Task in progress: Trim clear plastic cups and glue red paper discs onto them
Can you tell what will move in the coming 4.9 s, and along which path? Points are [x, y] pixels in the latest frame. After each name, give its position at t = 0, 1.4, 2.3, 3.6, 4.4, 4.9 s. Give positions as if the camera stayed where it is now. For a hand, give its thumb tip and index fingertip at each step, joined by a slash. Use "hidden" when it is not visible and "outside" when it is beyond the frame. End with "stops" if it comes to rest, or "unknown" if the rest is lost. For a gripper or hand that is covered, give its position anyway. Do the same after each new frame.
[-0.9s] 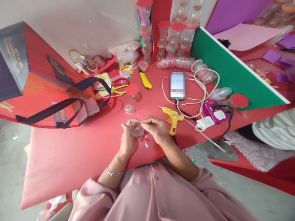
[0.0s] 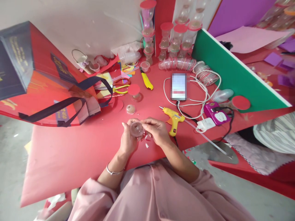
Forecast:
left hand: [123, 120]/[139, 124] [132, 125]/[144, 126] [128, 120]/[140, 124] [128, 119]/[140, 125] [131, 120]/[143, 126] [129, 119]/[140, 124]
right hand: [143, 124]/[141, 123] [147, 118]/[150, 128] [143, 123]/[142, 124] [143, 124]/[142, 124] [141, 123]/[144, 125] [144, 121]/[143, 125]

